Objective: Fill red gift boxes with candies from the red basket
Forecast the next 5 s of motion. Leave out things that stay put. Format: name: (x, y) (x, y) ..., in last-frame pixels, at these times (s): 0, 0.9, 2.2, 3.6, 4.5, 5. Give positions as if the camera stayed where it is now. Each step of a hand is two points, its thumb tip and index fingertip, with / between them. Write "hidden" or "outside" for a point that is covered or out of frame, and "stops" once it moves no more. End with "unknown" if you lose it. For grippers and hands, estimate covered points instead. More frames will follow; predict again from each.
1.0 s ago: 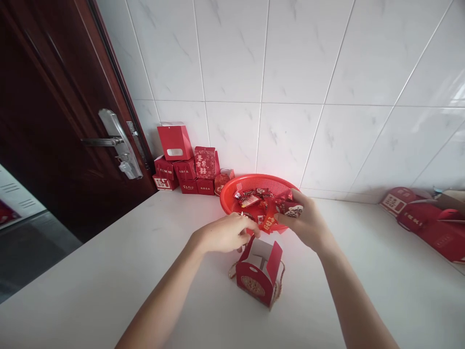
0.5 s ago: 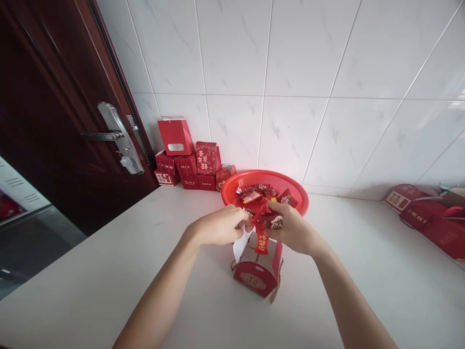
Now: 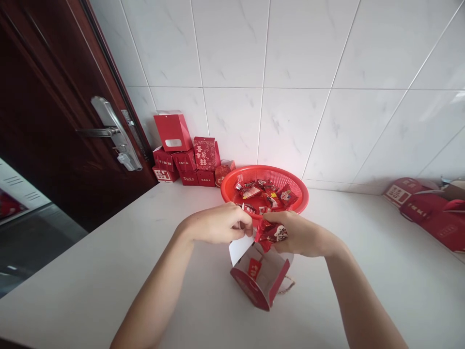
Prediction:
red gift box with round gold emblem and tan rope handles: (259, 272) (267, 258) (271, 262) (268, 259) stops
bunch of red-wrapped candies: (268, 238) (279, 242) (277, 242) (265, 252) (266, 254) (266, 257)
left hand: (238, 233)/(248, 243) (256, 234)/(263, 229) (254, 264)/(267, 230) (253, 260)/(264, 235) stops
right hand: (277, 248)/(274, 238) (288, 253)/(280, 248) (284, 249)/(274, 244) (277, 249)/(259, 245) (274, 249)/(262, 254) unknown

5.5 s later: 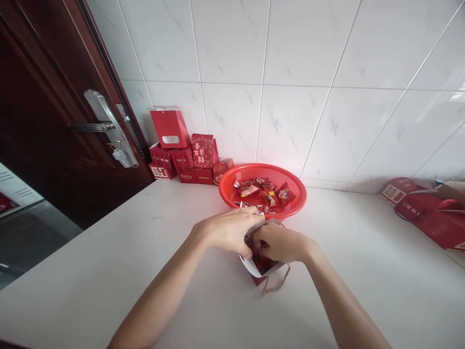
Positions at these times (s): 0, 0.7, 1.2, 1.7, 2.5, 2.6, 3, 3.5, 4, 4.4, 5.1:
red gift box with round gold emblem and tan rope handles: (264, 261) (263, 261) (266, 257) (263, 261) (266, 265) (266, 265) (265, 262) (267, 261) (275, 256) (277, 256) (284, 253)
left hand: (250, 259)/(259, 237) (250, 259)/(256, 238) (253, 257)/(258, 233) (257, 263)/(254, 243) (256, 274)/(268, 265) (257, 271)/(265, 262) (259, 259)/(251, 250) (264, 259)/(254, 246) (265, 268)/(256, 252) (265, 266)/(258, 251) (282, 273)/(280, 231)
right hand: (263, 250)/(258, 256) (266, 265)/(250, 258) (286, 254)/(274, 245) (280, 237)/(281, 227) (282, 236)/(277, 234) (282, 236)/(278, 234) (276, 246)/(273, 246) (276, 246)/(279, 250) (283, 239)/(282, 246) (285, 245)/(291, 242) (298, 246)/(302, 235)

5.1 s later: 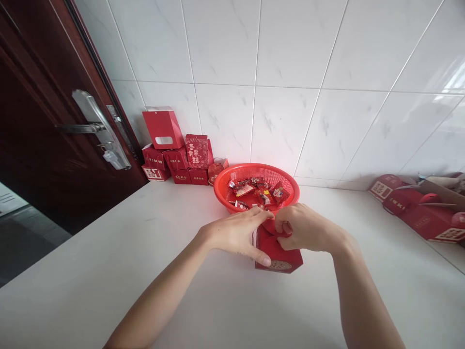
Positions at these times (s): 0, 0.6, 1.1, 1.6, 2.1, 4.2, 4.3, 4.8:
red gift box with round gold emblem and tan rope handles: (278, 249) (277, 250) (271, 254) (271, 257) (272, 254) stops
left hand: (275, 268)/(274, 228) (268, 265)/(276, 238) (261, 270)/(266, 245) (259, 269)/(263, 245) (265, 250)/(262, 237) (259, 269)/(276, 238) (255, 269)/(277, 235) (245, 236)/(259, 219)
right hand: (291, 242)/(295, 231) (289, 242)/(292, 234) (279, 248)/(285, 241) (276, 249)/(281, 242) (281, 247)/(285, 240) (296, 236)/(293, 232) (300, 246)/(296, 240) (295, 243)/(299, 246)

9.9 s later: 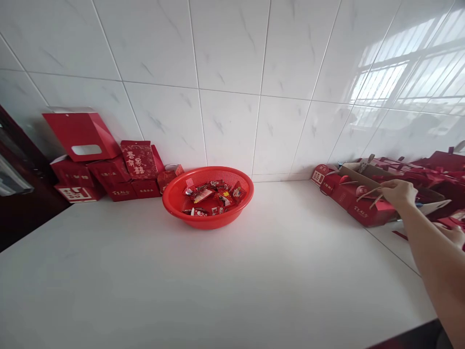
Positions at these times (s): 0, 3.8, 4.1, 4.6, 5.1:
red gift box with gold lettering and dark red cord handles: hidden hidden (176, 306) (209, 272) (204, 276)

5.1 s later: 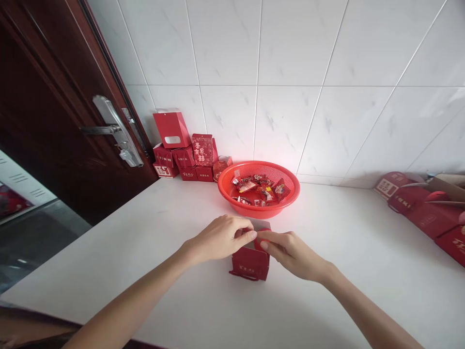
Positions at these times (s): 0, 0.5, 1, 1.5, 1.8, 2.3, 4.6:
red gift box with gold lettering and dark red cord handles: (251, 254) (249, 254) (250, 250) (247, 255) (252, 256) (256, 260) (257, 244)
left hand: (255, 231)/(244, 244) (241, 228)/(247, 236) (238, 222)/(239, 226) (235, 272)/(246, 219) (232, 281)/(245, 218) (231, 274)/(254, 224) (257, 178)/(256, 179)
right hand: (263, 241)/(262, 258) (254, 246)/(260, 246) (269, 254)/(281, 256) (268, 264)/(256, 238) (262, 272)/(263, 227) (268, 283)/(283, 241) (273, 177)/(273, 179)

